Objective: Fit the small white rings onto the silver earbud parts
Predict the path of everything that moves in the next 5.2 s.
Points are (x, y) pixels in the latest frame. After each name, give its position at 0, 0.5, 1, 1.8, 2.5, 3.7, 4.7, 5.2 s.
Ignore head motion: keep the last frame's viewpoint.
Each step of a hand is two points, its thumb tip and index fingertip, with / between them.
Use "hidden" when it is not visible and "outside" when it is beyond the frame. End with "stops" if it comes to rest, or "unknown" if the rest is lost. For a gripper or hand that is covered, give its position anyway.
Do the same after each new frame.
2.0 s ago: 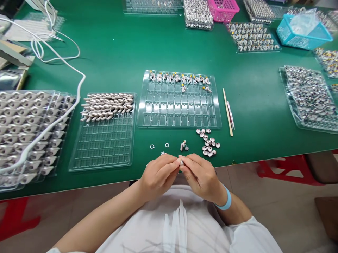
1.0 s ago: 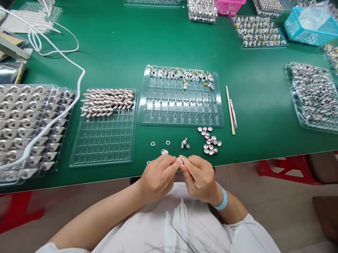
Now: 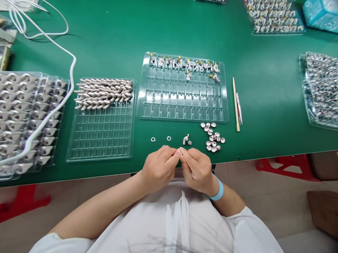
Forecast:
silver earbud shell: (181, 153) (186, 157) (185, 160) (184, 160) (184, 162) (185, 164) (182, 165) (181, 161)
left hand: (173, 158)/(182, 158) (181, 160)/(186, 158) (184, 163)/(183, 165) (183, 163)/(185, 163) (182, 165)/(182, 168) (182, 165)/(183, 169) (181, 164)/(182, 169) (181, 161)/(181, 166)
right hand: (184, 160)/(177, 151) (190, 161)/(183, 152) (190, 165)/(184, 152) (189, 165)/(184, 152) (189, 167)/(183, 156) (190, 170)/(185, 157) (187, 172)/(183, 158) (187, 167)/(182, 154)

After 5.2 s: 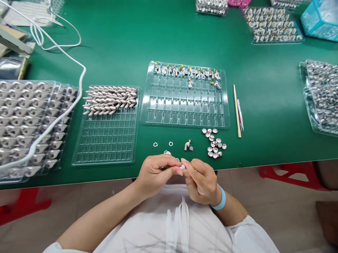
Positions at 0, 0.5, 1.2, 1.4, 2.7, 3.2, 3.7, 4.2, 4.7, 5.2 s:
silver earbud shell: (183, 167) (188, 164) (189, 166) (188, 166) (188, 168) (187, 167) (189, 164) (190, 167) (187, 172) (187, 172)
left hand: (183, 167)/(182, 172) (185, 167)/(188, 167) (181, 169)/(189, 169) (180, 169)/(188, 168) (181, 170)/(188, 171) (180, 168)/(187, 170) (183, 167)/(189, 168) (188, 169)/(191, 165) (187, 175)/(187, 166) (185, 176)/(188, 166)
right hand: (188, 173)/(183, 160) (193, 169)/(187, 157) (191, 170)/(187, 159) (190, 170)/(186, 160) (190, 171)/(185, 161) (191, 172)/(187, 159) (192, 169)/(187, 158) (196, 173)/(190, 161) (192, 176)/(184, 169) (191, 177)/(185, 169)

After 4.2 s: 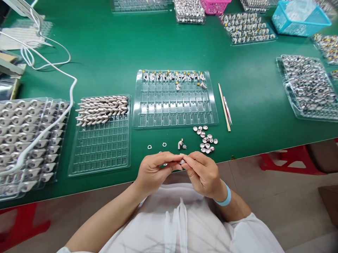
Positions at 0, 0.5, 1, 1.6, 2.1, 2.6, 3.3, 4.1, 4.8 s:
silver earbud shell: (182, 162) (180, 168) (180, 168) (178, 169) (180, 171) (180, 170) (180, 169) (180, 172) (179, 168)
left hand: (180, 165)/(183, 160) (180, 171)/(180, 162) (178, 172)/(181, 163) (178, 174)/(180, 163) (180, 176)/(179, 163) (179, 174)/(181, 161) (179, 173)/(181, 159) (181, 175)/(184, 165) (178, 169)/(184, 163)
right hand: (188, 168)/(180, 156) (184, 171)/(176, 165) (184, 172)/(177, 165) (182, 174)/(174, 166) (184, 176)/(177, 166) (184, 175)/(177, 165) (185, 175)/(180, 162) (185, 177)/(178, 168) (186, 173)/(178, 163)

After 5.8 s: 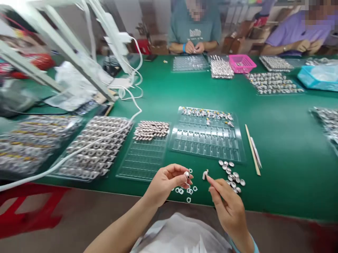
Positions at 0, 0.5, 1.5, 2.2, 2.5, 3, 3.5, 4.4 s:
silver earbud shell: (186, 175) (146, 140) hidden hidden hidden hidden hidden hidden
silver earbud body with yellow tab: (205, 174) (205, 174) (205, 174) (204, 173) (213, 184) (208, 189) (205, 185) (208, 186)
left hand: (188, 175)/(187, 173) (144, 143)/(146, 142) (161, 147)/(158, 147) (195, 180)/(197, 177) (203, 185)/(206, 182) (205, 187)/(203, 191) (201, 187)/(201, 184) (201, 187)/(207, 185)
right hand: (213, 191)/(206, 178) (208, 190)/(203, 178) (210, 191)/(204, 180) (208, 176)/(203, 171) (216, 189)/(214, 181) (214, 193)/(212, 188) (216, 198)/(215, 188) (211, 187)/(210, 190)

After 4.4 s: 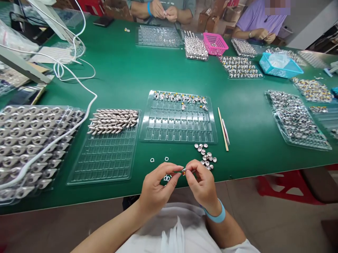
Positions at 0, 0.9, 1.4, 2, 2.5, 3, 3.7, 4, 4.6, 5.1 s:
silver earbud body with yellow tab: (184, 171) (184, 176) (184, 181) (188, 185) (191, 187) (191, 187) (200, 183) (203, 179) (205, 173) (184, 179)
round silver earbud cap: (196, 145) (196, 145) (196, 145) (196, 145) (196, 145) (196, 146) (196, 146) (192, 149) (190, 150) (184, 159)
left hand: (178, 174)/(183, 172) (179, 175)/(180, 182) (180, 178)/(181, 185) (164, 160)/(166, 163) (192, 151)/(193, 150) (194, 150)/(194, 153) (194, 149)/(195, 149) (191, 151)/(191, 151) (189, 153)/(189, 155) (179, 167)/(184, 163)
right hand: (188, 172)/(186, 175) (188, 178)/(188, 181) (188, 179)/(188, 184) (191, 182)/(191, 188) (195, 185)/(195, 190) (195, 187)/(196, 191) (203, 180)/(203, 185) (206, 178)/(205, 181) (210, 173)/(208, 177) (189, 181)/(185, 183)

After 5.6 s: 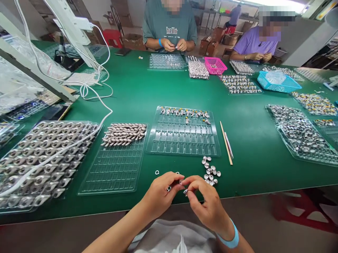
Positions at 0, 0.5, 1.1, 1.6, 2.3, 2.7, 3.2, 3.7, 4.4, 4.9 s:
silver earbud body with yellow tab: (186, 191) (186, 187) (187, 186) (188, 189) (193, 182) (190, 184) (190, 182) (190, 183) (191, 184) (195, 189)
round silver earbud cap: (181, 183) (183, 186) (183, 186) (185, 188) (186, 183) (187, 185) (186, 184) (187, 186) (186, 187) (188, 190)
left hand: (180, 184)/(184, 181) (184, 189)/(188, 183) (183, 187)/(187, 184) (185, 190)/(189, 187) (187, 185)/(188, 183) (190, 189)/(189, 186) (188, 188)/(189, 186) (190, 187)/(191, 186) (187, 189)/(189, 189) (187, 191)/(195, 192)
right hand: (192, 193)/(190, 196) (189, 187)/(189, 193) (189, 187)/(190, 194) (189, 189)/(192, 194) (189, 188)/(189, 181) (192, 185)/(190, 181) (190, 184)/(188, 182) (192, 186)/(190, 184) (190, 194)/(189, 179) (191, 193)/(188, 187)

